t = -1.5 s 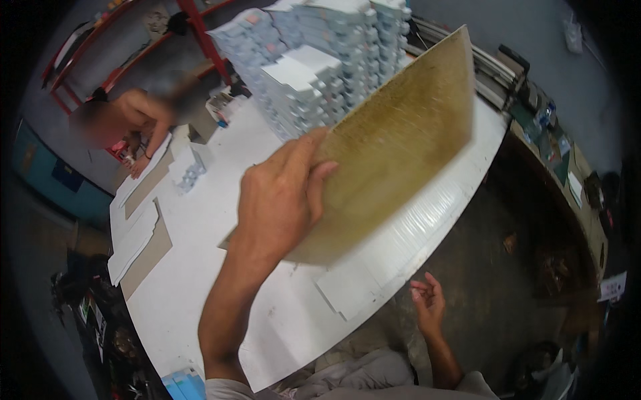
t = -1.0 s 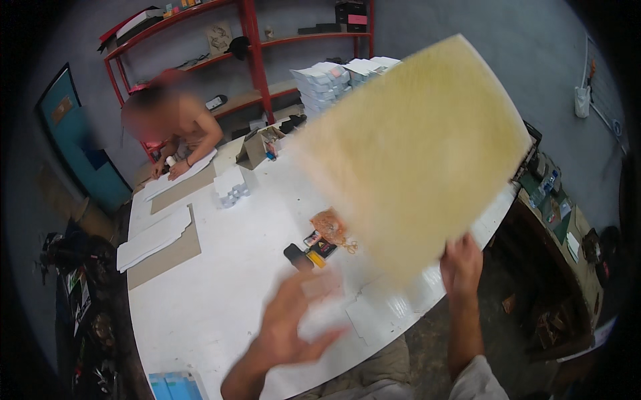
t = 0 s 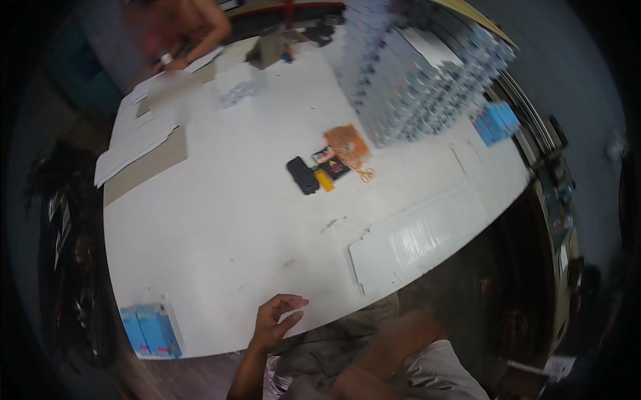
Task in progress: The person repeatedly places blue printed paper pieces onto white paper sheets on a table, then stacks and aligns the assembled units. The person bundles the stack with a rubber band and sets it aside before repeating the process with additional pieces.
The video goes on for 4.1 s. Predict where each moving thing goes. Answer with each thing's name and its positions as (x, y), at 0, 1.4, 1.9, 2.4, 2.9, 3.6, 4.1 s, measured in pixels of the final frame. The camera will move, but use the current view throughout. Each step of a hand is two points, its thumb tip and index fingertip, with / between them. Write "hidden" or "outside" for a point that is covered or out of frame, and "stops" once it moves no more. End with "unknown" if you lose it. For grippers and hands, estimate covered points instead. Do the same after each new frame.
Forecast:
fanned stack of folded blue cartons: hidden (308, 286) (297, 295) (303, 297) (293, 297) (301, 297) (292, 299)
blue and white carton blank: hidden hidden hidden (345, 289) (324, 282) hidden hidden
left hand: (301, 314)/(300, 301) (317, 307)/(317, 280) (307, 309)/(319, 281) (305, 311)/(323, 283) (310, 316)/(311, 287) (318, 311)/(323, 287) (311, 315)/(318, 287)
right hand: (286, 338)/(282, 316) (356, 282)/(362, 266) (321, 301)/(322, 290) (355, 284)/(359, 270) (330, 295)/(331, 276) (349, 288)/(350, 270) (321, 303)/(325, 286)

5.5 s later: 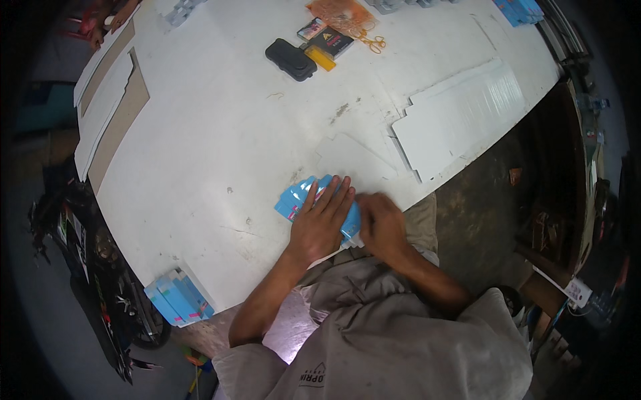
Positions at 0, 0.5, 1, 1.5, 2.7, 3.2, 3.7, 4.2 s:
fanned stack of folded blue cartons: (317, 209) (293, 216) (309, 205) (313, 209) (319, 209) (321, 206) stops
blue and white carton blank: hidden (368, 179) (345, 202) hidden hidden hidden hidden hidden
blue and white carton blank: hidden hidden hidden hidden (379, 172) (397, 159) (423, 146) hidden
left hand: (345, 224)/(349, 190) (324, 229)/(316, 196) (337, 223)/(343, 189) (345, 223)/(346, 188) (353, 224)/(358, 197) (355, 222)/(359, 190) (358, 220)/(360, 185) (358, 222)/(363, 190)
right hand: (367, 204)/(364, 194) (359, 198)/(366, 173) (359, 202)/(359, 186) (373, 196)/(373, 187) (385, 185)/(389, 161) (407, 172)/(409, 150) (418, 164)/(422, 144) (414, 170)/(418, 149)

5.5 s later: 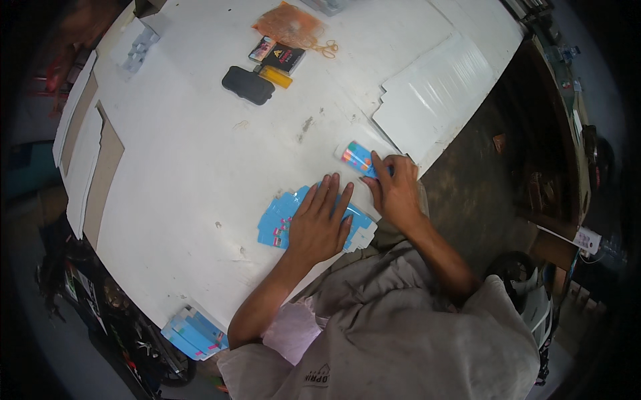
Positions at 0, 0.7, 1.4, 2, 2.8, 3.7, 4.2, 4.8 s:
left hand: (351, 219)/(348, 187) (350, 217)/(353, 185) (357, 224)/(357, 190) (356, 221)/(364, 187) (361, 226)/(351, 190) (353, 220)/(363, 182) stops
right hand: (380, 177)/(375, 158) (375, 182)/(369, 164) (381, 176)/(380, 157) (372, 190)/(370, 189) (399, 158)/(407, 128) (393, 164)/(393, 154) (383, 176)/(383, 164) (371, 199)/(365, 187)

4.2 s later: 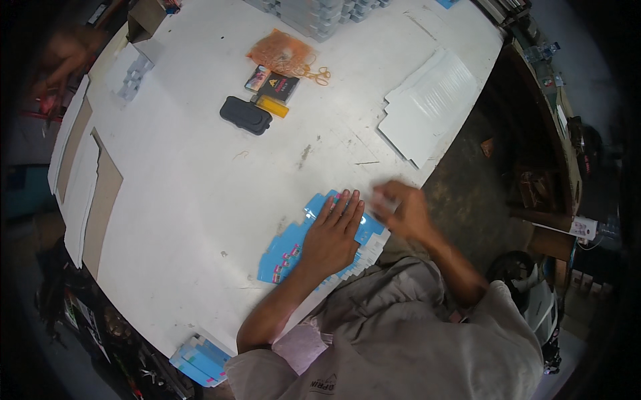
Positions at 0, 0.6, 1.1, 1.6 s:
left hand: (356, 240)/(359, 203) (358, 235)/(361, 203) (365, 230)/(365, 201) (369, 235)/(366, 203)
right hand: (380, 195)/(380, 183) (370, 217)/(364, 207) (384, 187)/(380, 167) (390, 185)/(384, 166)

